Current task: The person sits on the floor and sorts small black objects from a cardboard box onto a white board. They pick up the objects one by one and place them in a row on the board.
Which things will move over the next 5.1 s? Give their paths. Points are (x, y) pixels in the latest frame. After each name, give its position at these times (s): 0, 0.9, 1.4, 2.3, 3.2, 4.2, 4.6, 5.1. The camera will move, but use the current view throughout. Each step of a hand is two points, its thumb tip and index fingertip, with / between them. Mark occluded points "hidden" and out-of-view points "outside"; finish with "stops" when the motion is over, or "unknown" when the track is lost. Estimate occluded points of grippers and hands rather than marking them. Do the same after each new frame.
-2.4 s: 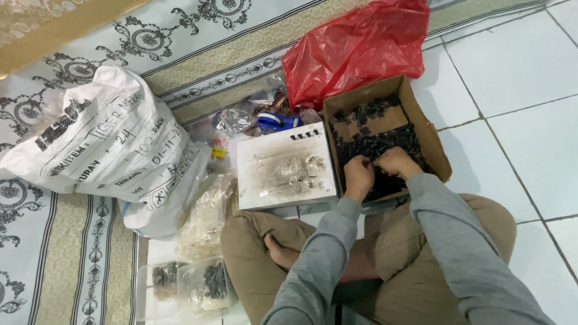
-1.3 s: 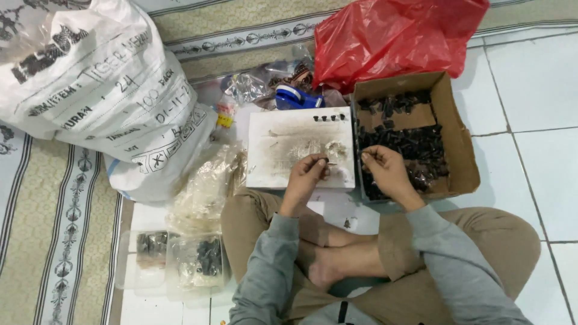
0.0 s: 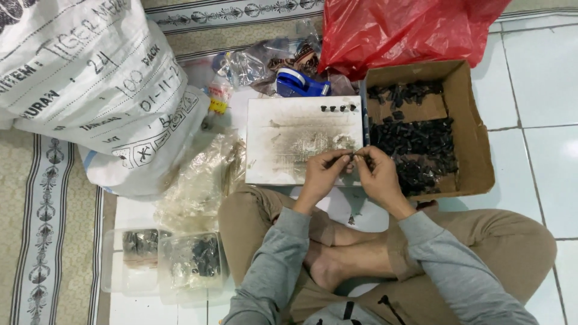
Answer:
small black plastic piece: (353, 154) (316, 105) (315, 106) stops
left hand: (350, 157)/(353, 151) (324, 136)/(299, 110) (322, 137)/(302, 110) (357, 151)/(354, 135) (399, 179)/(399, 181) (405, 164)/(407, 164) (404, 168)/(403, 169) (411, 164)/(408, 162)
right hand: (358, 156)/(353, 157) (317, 106)/(317, 102) (317, 108)/(317, 104) (417, 153)/(423, 138) (414, 175)/(411, 170) (414, 159)/(413, 167) (417, 159)/(413, 164) (422, 152)/(419, 153)

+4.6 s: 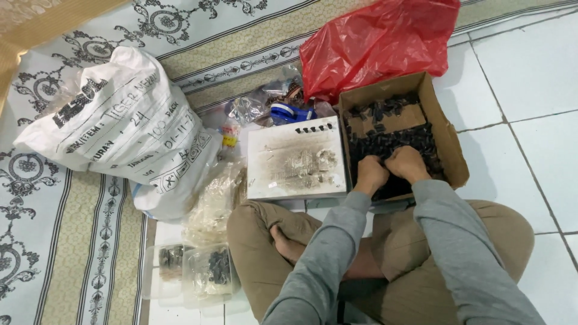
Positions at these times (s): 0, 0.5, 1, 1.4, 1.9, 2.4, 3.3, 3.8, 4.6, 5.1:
small black plastic piece: hidden hidden (329, 166) (326, 166) (324, 167) (313, 158) (294, 131) (299, 133) stops
left hand: (383, 171)/(384, 172) (381, 164)/(380, 163) (317, 172)/(321, 168) (321, 170)/(322, 164) (320, 169)/(322, 163) (306, 160)/(305, 152) (292, 151)/(278, 135) (286, 148)/(272, 134) (385, 177)/(386, 183) (392, 194)/(386, 191)
right hand: (391, 161)/(391, 166) (391, 153)/(392, 155) (330, 165)/(328, 164) (328, 164)/(325, 164) (325, 166)/(322, 168) (315, 158)/(313, 154) (294, 133)/(293, 128) (322, 110)/(319, 100) (394, 180)/(399, 172) (401, 176)/(405, 174)

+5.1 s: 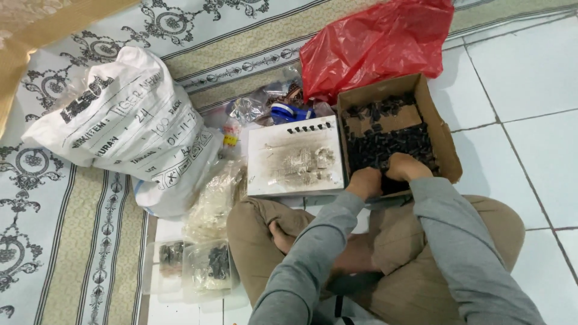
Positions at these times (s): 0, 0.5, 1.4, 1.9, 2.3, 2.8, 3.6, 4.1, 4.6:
small black plastic piece: hidden hidden hidden hidden (368, 151) (331, 161) (325, 158) (290, 133) (293, 133)
left hand: (380, 190)/(375, 186) (381, 177)/(383, 173) (381, 167)/(382, 165) (376, 169)/(378, 174) (344, 160)/(346, 156) (321, 167)/(324, 160) (316, 159)/(319, 152) (277, 149)/(268, 138) (283, 150)/(273, 137)
right hand: (389, 172)/(393, 171) (394, 166)/(396, 173) (387, 161)/(389, 161) (399, 163)/(400, 169) (368, 150)/(367, 151) (331, 161)/(329, 160) (327, 158)/(325, 157) (288, 133)/(288, 130) (291, 134)/(290, 130)

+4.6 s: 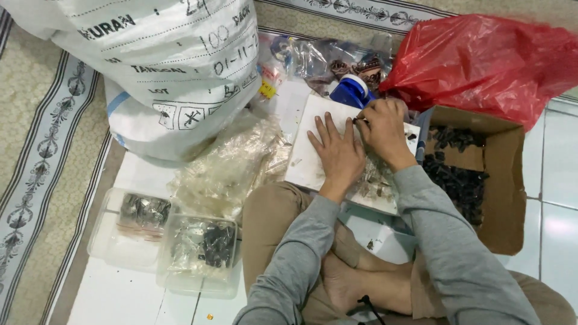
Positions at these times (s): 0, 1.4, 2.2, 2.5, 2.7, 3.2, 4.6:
left hand: (356, 143)/(348, 120) (441, 196)/(441, 200) (453, 189)/(452, 192) (446, 192)/(448, 194) (447, 193)/(450, 192) (451, 188)/(452, 186) (419, 193)/(419, 186)
right hand: (359, 122)/(362, 117) (453, 206)/(449, 200) (456, 199)/(456, 191) (459, 198)/(457, 189) (459, 203)/(458, 192) (466, 197)/(464, 194) (454, 196)/(449, 191)

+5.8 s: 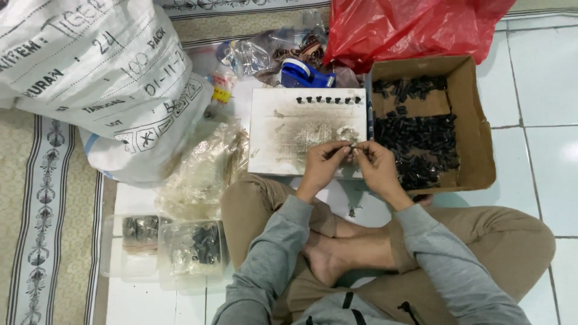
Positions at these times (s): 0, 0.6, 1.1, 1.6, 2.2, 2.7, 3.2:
small black plastic piece: (353, 146) (331, 124) (298, 99) stops
left hand: (351, 147)/(352, 142) (320, 127)/(321, 120) (281, 119)/(270, 105) (287, 118)/(276, 103) (288, 117)/(275, 102) (328, 124)/(324, 107) (410, 156)/(414, 154)
right hand: (356, 148)/(352, 150) (330, 126)/(332, 122) (298, 99)/(295, 93) (295, 101)/(293, 96) (294, 101)/(292, 91) (403, 115)/(406, 104) (435, 167)/(424, 163)

